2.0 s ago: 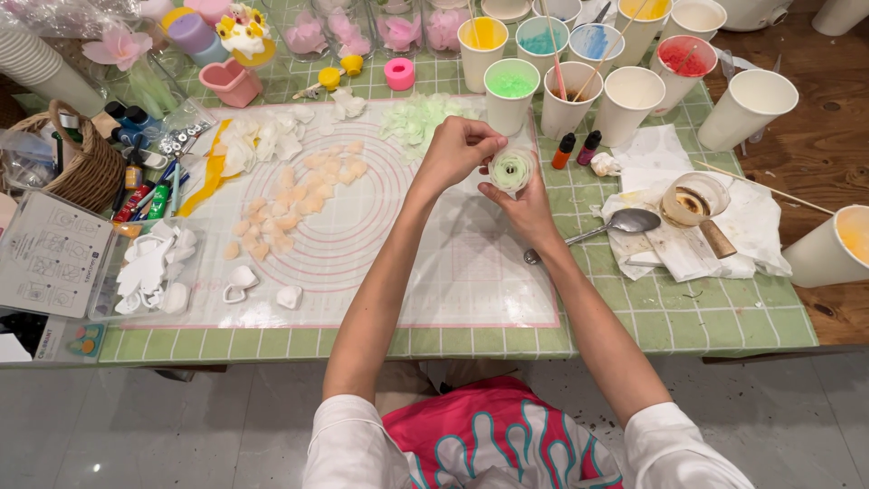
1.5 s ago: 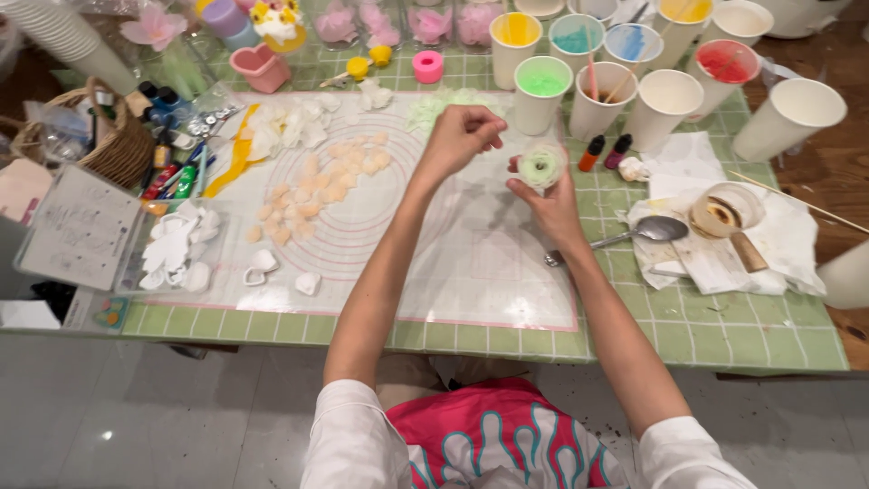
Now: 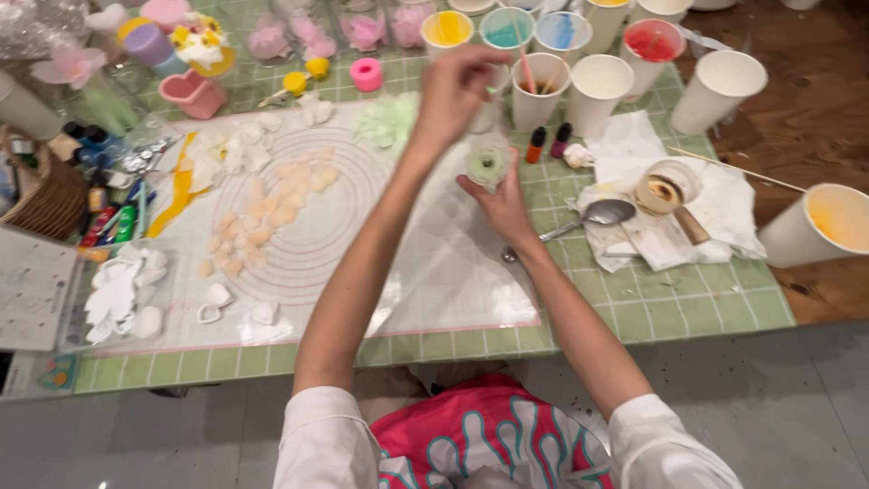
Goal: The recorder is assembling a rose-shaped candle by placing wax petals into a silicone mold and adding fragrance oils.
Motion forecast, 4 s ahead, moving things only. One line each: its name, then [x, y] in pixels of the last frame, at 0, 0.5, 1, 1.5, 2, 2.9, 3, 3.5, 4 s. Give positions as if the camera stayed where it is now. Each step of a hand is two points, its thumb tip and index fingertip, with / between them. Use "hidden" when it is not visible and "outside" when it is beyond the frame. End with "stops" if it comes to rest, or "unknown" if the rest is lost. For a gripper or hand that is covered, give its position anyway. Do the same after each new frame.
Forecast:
pale green wax rose: [487, 162] [480, 155] [490, 145] [502, 145] [508, 152] stops
left hand: [485, 77]/[504, 58] [658, 158]/[665, 155] [682, 167]/[676, 173] [672, 157]/[679, 158] [498, 59]/[496, 55] [491, 115]/[499, 114] [492, 118]/[500, 117] [495, 124]/[503, 119] [492, 128]/[500, 122]
right hand: [461, 179]/[494, 142] [454, 169]/[480, 141] [466, 167]/[487, 139] [475, 165]/[500, 136] stops

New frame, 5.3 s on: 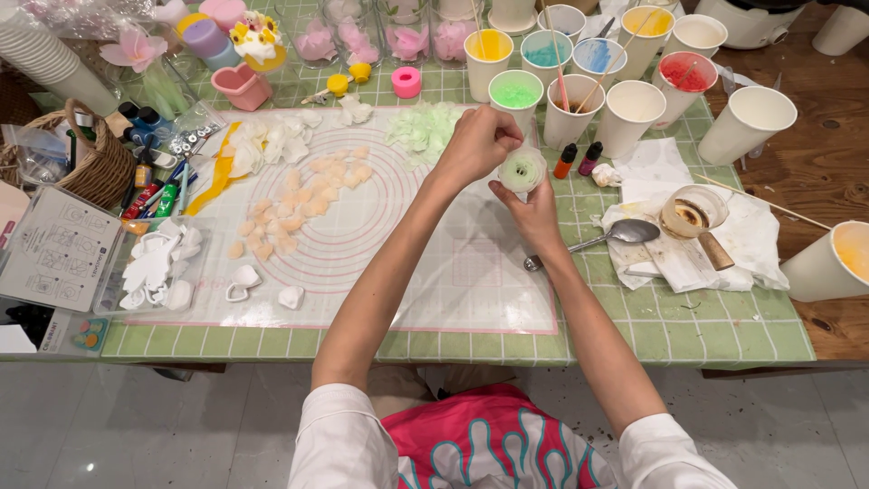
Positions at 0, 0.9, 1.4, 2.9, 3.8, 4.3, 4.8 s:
left hand: [511, 142]/[517, 137] [516, 141]/[512, 138] [517, 183]/[508, 133] [534, 190]/[510, 135] [437, 116]/[429, 95] [338, 115]/[338, 113] [351, 81]/[350, 79]
right hand: [492, 185]/[513, 158] [489, 188]/[511, 155] [504, 179]/[531, 145] [512, 177]/[536, 145] [511, 179]/[526, 144] [505, 176]/[507, 148] [503, 177]/[507, 150]

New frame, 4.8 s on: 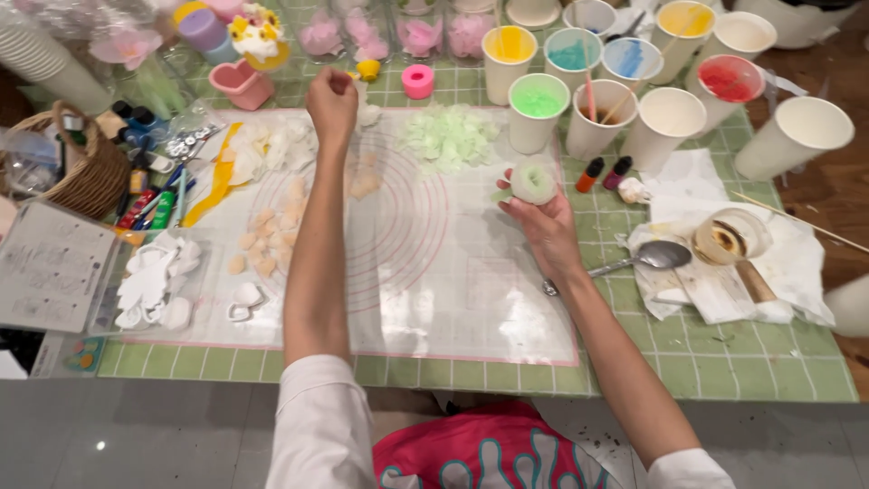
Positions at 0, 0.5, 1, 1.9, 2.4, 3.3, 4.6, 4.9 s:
pale green wax rose: [532, 182] [540, 171] [525, 165] [516, 170] [521, 173] [537, 172] stops
thin white wax petal: hidden [597, 92] hidden hidden hidden [532, 140] [541, 153] [543, 155]
left hand: [349, 84]/[348, 82] [591, 87]/[606, 65] [696, 168]/[723, 144] [699, 211]/[719, 206] [710, 197]/[730, 192] [526, 127]/[524, 122] [533, 152]/[530, 143] [533, 152]/[529, 145]
right hand: [514, 201]/[519, 170] [524, 197]/[532, 162] [566, 166]/[526, 150] [552, 163]/[513, 154] [561, 161]/[519, 155] [569, 165]/[537, 156] [564, 165]/[529, 156] [562, 167]/[527, 157]

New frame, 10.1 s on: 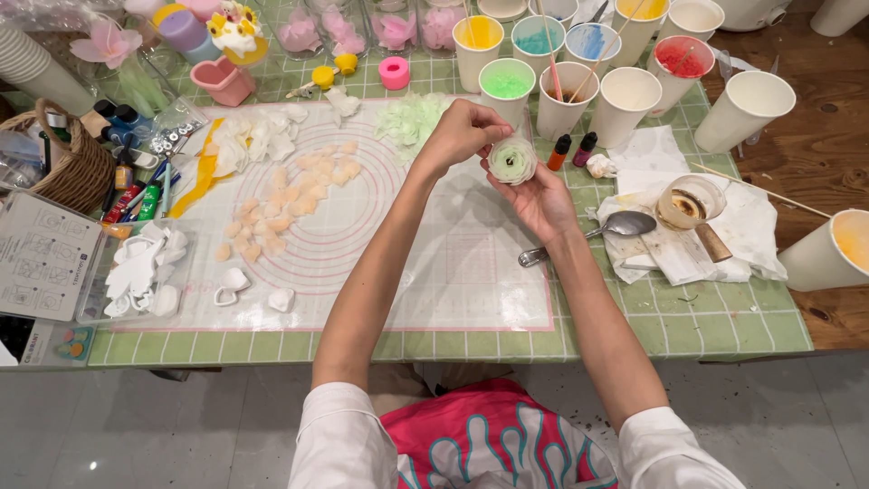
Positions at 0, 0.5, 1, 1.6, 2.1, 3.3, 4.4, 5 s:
left hand: [507, 131]/[507, 135] [444, 92]/[452, 93] [338, 111]/[332, 102] [342, 110]/[346, 101] [340, 87]/[339, 81] [702, 162]/[704, 157] [694, 153]/[695, 149] [498, 98]/[497, 98]

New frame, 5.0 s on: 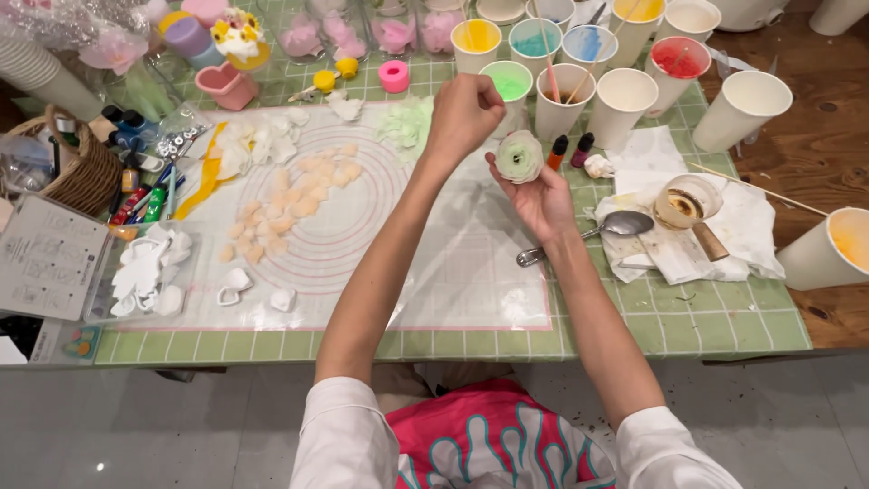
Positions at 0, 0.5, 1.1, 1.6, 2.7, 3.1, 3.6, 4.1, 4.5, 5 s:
pale green wax rose: [519, 158] [522, 156] [522, 156] [522, 158] [517, 160] [521, 155] [518, 172] stops
thin white wax petal: [505, 122] [513, 132] [519, 133] [519, 135] [515, 137] hidden hidden hidden hidden hidden
left hand: [498, 106]/[496, 106] [504, 126]/[504, 125] [508, 129]/[508, 129] [508, 130]/[508, 130] [506, 132]/[506, 131] [505, 133]/[506, 118] [510, 151]/[514, 142] [506, 151]/[511, 150] [499, 143]/[509, 135] [502, 156]/[510, 149]
right hand: [534, 156]/[510, 139] [538, 154]/[515, 138] [540, 153]/[519, 134] [541, 154]/[524, 130] [536, 155]/[531, 124] [539, 158]/[526, 135] [541, 162]/[510, 151] [537, 163]/[505, 152] [540, 162]/[507, 151] [540, 166]/[513, 154]

